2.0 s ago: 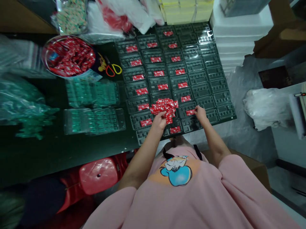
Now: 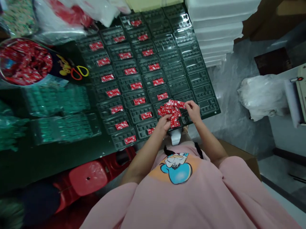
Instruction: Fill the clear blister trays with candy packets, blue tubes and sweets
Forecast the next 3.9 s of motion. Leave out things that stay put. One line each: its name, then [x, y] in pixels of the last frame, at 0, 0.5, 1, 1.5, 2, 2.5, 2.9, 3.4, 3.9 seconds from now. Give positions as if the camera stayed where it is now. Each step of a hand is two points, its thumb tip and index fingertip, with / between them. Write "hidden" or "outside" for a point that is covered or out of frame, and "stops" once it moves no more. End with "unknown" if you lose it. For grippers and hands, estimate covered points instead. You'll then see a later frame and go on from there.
bunch of red candy packets: [170, 111] [168, 112] [169, 110] [162, 104] [165, 99] [167, 98] [170, 101] [167, 101] [170, 96]
red candy packet: [180, 104] [192, 117] stops
red candy packet: hidden [180, 95] [180, 95] [177, 94] [187, 103] stops
red candy packet: hidden hidden hidden hidden hidden hidden [174, 91] [185, 88] hidden
left hand: [172, 116]/[172, 111] [170, 114]/[170, 109] [171, 112]/[170, 107] [165, 107]/[164, 102] [168, 102]/[167, 97] [169, 102]/[169, 96] [173, 105]/[171, 98] [171, 103]/[170, 99] [175, 97]/[173, 93]
right hand: [186, 104]/[185, 105] [195, 114]/[194, 114] [191, 107]/[190, 106] [180, 99]/[180, 94] [191, 105]/[187, 102] [182, 96]/[181, 96] [173, 90]/[174, 90] [187, 87]/[187, 83] [178, 89]/[178, 89]

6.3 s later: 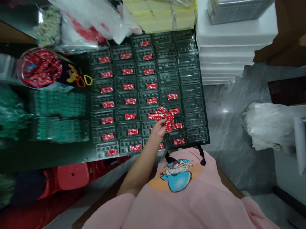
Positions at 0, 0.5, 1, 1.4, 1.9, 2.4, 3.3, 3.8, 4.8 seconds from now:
bunch of red candy packets: [164, 117] [168, 117] [172, 118] [176, 124] [165, 136] [177, 141] [192, 125] [195, 114] [186, 120]
red candy packet: hidden hidden hidden [187, 137] [200, 138] [193, 134] [198, 122] stops
red candy packet: hidden hidden hidden hidden hidden hidden hidden [201, 107] [191, 104]
left hand: [167, 120]/[168, 112] [170, 120]/[171, 115] [175, 119]/[174, 114] [179, 123]/[179, 121] [170, 140]/[168, 134] [182, 143]/[178, 138] [197, 124]/[193, 121] [198, 112]/[196, 110] [189, 117]/[186, 116]

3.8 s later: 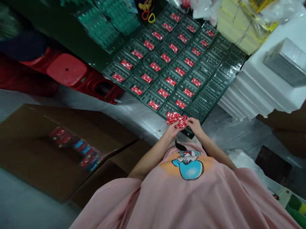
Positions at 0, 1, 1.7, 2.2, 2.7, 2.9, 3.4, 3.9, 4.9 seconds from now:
bunch of red candy packets: [176, 120] [167, 118] [178, 111] [180, 110] [183, 110] [185, 108] [182, 110] [184, 107] [184, 112]
red candy packet: [185, 120] [182, 110] [171, 118] stops
red candy packet: hidden hidden [202, 95] [196, 97] [181, 108] stops
left hand: [179, 121]/[180, 118] [171, 118]/[170, 115] [180, 111]/[177, 107] unknown
right hand: [186, 122]/[186, 122] [186, 110]/[185, 109] [205, 97]/[204, 96] [201, 98]/[199, 97] [189, 102]/[186, 100] [188, 101]/[186, 102] [188, 105]/[185, 104] [187, 104]/[185, 101] [191, 98]/[189, 95]

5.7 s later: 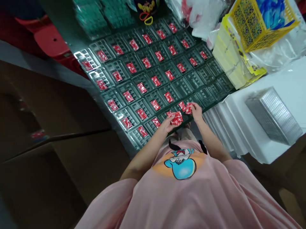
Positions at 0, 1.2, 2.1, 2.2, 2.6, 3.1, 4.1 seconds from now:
bunch of red candy packets: [176, 119] [195, 107] [199, 100] [200, 99] [201, 95] [206, 92] [203, 93]
red candy packet: [189, 109] [195, 98] stops
red candy packet: hidden hidden [203, 93] [205, 92] [219, 85] [217, 82] [217, 82]
left hand: [175, 115]/[175, 114] [196, 106]/[193, 103] [201, 97]/[199, 94] [202, 95]/[200, 94] [202, 93]/[199, 91] [208, 90]/[206, 86] [205, 91]/[202, 88]
right hand: [191, 105]/[189, 104] [208, 92]/[206, 92] [200, 97]/[199, 95] [202, 95]/[201, 94] [220, 86]/[219, 85] [213, 85]/[211, 84] [224, 81]/[224, 80]

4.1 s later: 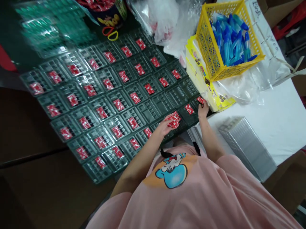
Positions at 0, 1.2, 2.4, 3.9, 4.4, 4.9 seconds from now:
red candy packet: hidden [190, 90] hidden [188, 96] stops
left hand: [174, 120]/[173, 115] [172, 119]/[169, 112] [169, 120]/[165, 117] [157, 127]/[155, 125] [116, 163]/[119, 159] outside
right hand: [200, 104]/[202, 102] [193, 93]/[192, 89] [184, 94]/[183, 92] [162, 110]/[161, 106] [128, 149]/[125, 149] [72, 189]/[72, 188]

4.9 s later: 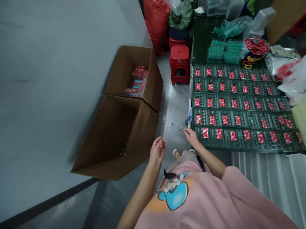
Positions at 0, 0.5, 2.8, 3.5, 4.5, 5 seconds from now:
red candy packet: hidden hidden [252, 44] [234, 119] [243, 124] [245, 118]
left hand: [163, 140]/[160, 138] [152, 107]/[151, 105] [190, 43]/[191, 43] [210, 54]/[211, 54] [223, 62]/[221, 63] [224, 43]/[223, 45]
right hand: [185, 131]/[182, 131] [179, 110]/[177, 110] [250, 48]/[252, 48] [235, 121]/[234, 123] [243, 127]/[243, 130] [240, 113]/[241, 117]

